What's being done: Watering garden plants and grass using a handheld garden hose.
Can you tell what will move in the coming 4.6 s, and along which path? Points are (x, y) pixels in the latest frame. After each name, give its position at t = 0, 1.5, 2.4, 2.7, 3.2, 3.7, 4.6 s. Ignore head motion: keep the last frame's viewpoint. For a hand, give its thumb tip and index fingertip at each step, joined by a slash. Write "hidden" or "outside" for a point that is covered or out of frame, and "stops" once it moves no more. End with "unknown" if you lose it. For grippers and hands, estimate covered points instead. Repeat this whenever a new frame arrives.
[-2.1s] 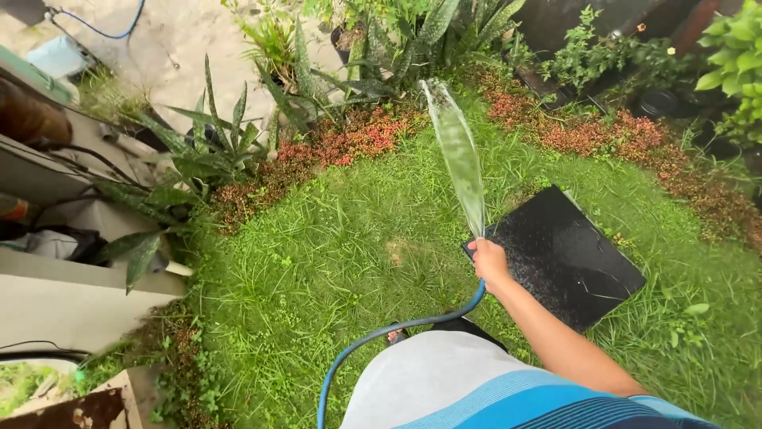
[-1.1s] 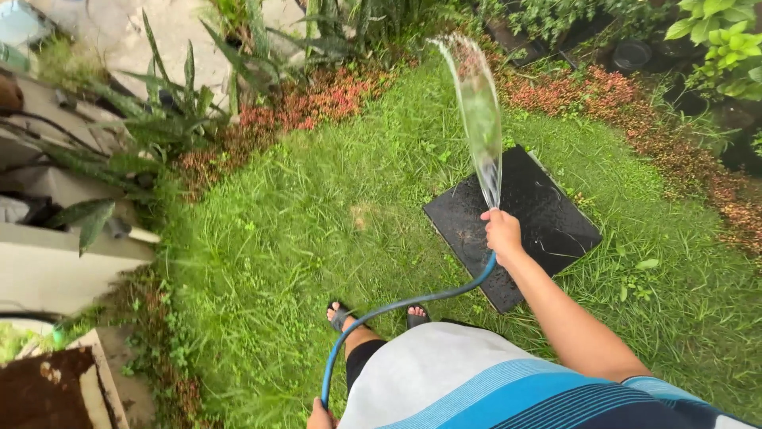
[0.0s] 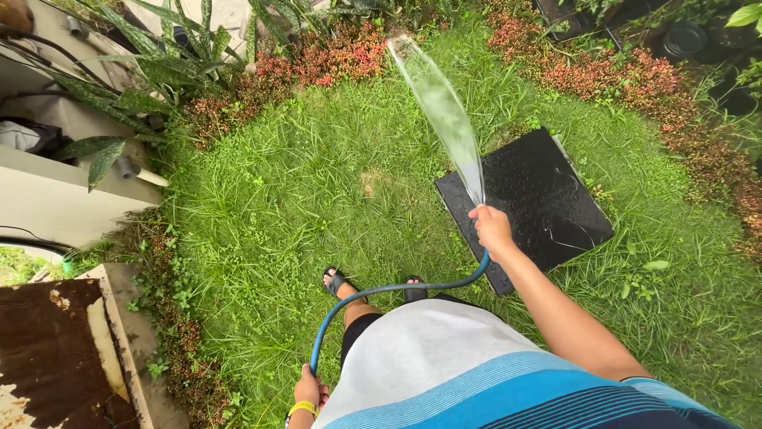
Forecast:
blue garden hose: (387, 288) (385, 286) (379, 278) (379, 279) (373, 280) (372, 281) (370, 275)
right hand: (481, 208)/(469, 217) (487, 200)/(474, 210) (469, 181)/(458, 191) (465, 184)/(454, 192) (449, 176)/(441, 190) (443, 176)/(434, 190) (441, 164)/(432, 177)

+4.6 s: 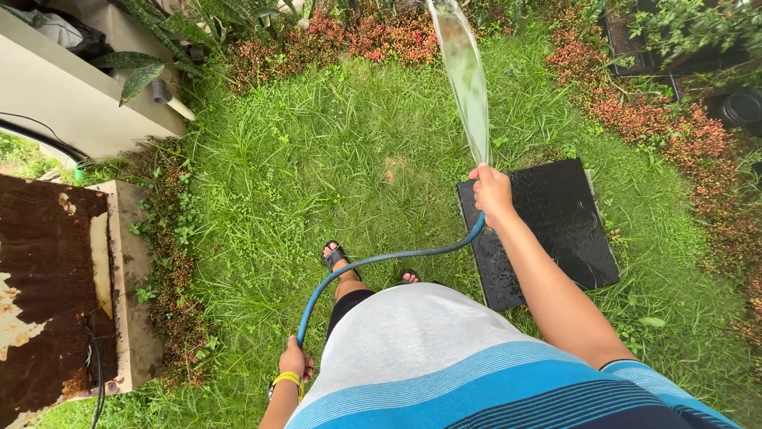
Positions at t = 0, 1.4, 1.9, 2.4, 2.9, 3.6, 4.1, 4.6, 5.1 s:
blue garden hose: (381, 257) (375, 259) (377, 263) (379, 269) (385, 269) (385, 268) (384, 273) stops
right hand: (482, 166)/(470, 177) (461, 166)/(450, 177) (462, 180)/(453, 191) (467, 191)/(457, 202) (479, 196)/(469, 207) (489, 197)/(478, 206) (481, 203)/(472, 213) (478, 206)/(468, 217) (487, 206)/(477, 216)

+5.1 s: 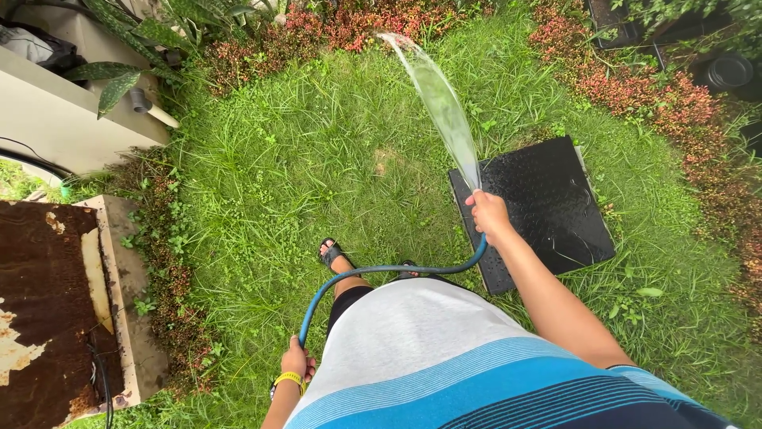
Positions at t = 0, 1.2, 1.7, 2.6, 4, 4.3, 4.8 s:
right hand: (477, 192)/(468, 203) (493, 186)/(482, 196) (492, 176)/(481, 184) (497, 179)/(484, 188) (495, 185)/(483, 194) (505, 189)/(493, 197) (520, 193)/(506, 201)

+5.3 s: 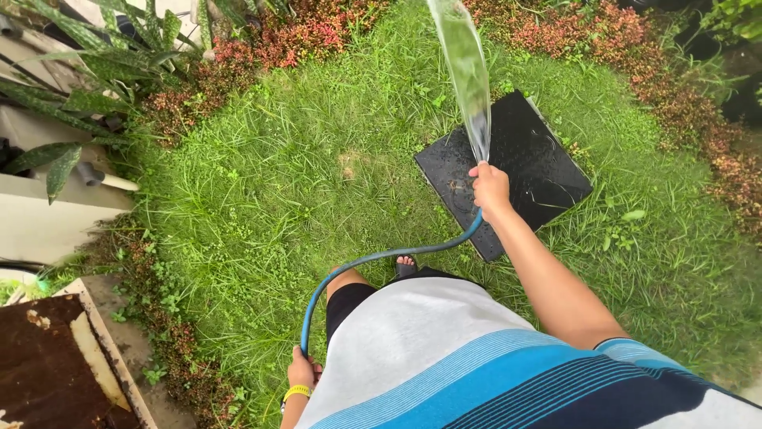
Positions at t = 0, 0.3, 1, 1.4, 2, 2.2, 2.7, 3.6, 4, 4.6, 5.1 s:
blue garden hose: (379, 255) (369, 271) (332, 301) (320, 311) (321, 313) (318, 313) (314, 316) (313, 309) (316, 312) (329, 318) (326, 317)
left hand: (294, 346)/(313, 359) (283, 354)/(303, 371) (251, 369)/(267, 387) (238, 377)/(254, 395) (240, 373)/(256, 392) (236, 374)/(252, 392) (236, 377)/(250, 397) (240, 379)/(254, 399) (240, 378)/(254, 397) (244, 370)/(260, 391) (243, 369)/(258, 392)
right hand: (483, 163)/(470, 175) (475, 179)/(462, 191) (431, 236)/(419, 243) (412, 253)/(399, 264) (402, 259)/(391, 267) (403, 258)/(390, 267) (403, 259)/(391, 270) (411, 240)/(398, 249) (397, 253)/(387, 262) (396, 267)/(384, 278) (413, 264)/(401, 270)

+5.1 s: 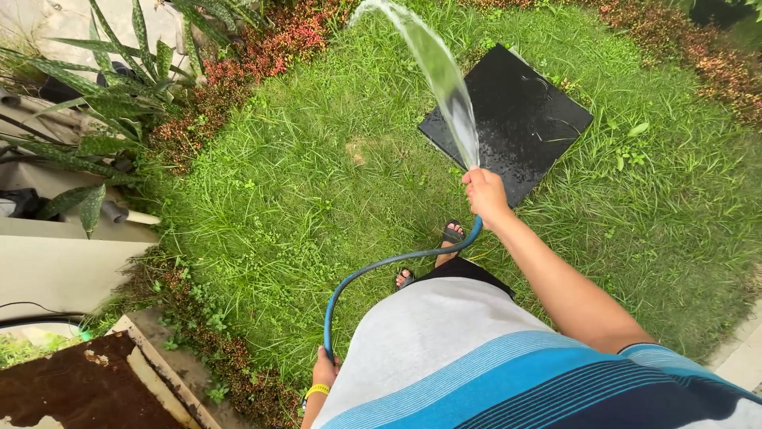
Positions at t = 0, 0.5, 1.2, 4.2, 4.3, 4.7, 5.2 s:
blue garden hose: (393, 260) (392, 257) (392, 260) (429, 254) (430, 254) (467, 264) (503, 276)
right hand: (472, 171)/(462, 181) (481, 166)/(469, 177) (473, 173)/(464, 184) (537, 170)/(521, 182) (541, 173)/(526, 184) (572, 187)/(557, 202) (614, 200)/(599, 211)

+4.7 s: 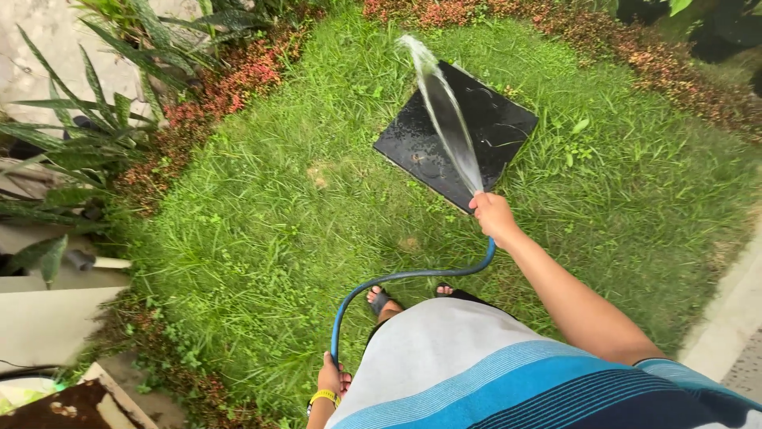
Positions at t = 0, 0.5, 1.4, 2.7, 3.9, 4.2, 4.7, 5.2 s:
blue garden hose: (402, 275) (437, 284) (459, 287) (458, 293) (444, 291) (441, 290) (432, 287) (439, 295)
left hand: (324, 352)/(342, 368) (357, 361)/(377, 379) (376, 364)/(394, 381) (378, 366)/(397, 384) (378, 373)/(400, 390) stops
right hand: (480, 192)/(470, 207) (520, 199)/(509, 211) (551, 200)/(542, 212) (536, 216)/(529, 227) (515, 200)/(507, 212) (505, 194)/(501, 209) (493, 193)/(486, 202) (501, 203)/(492, 210)

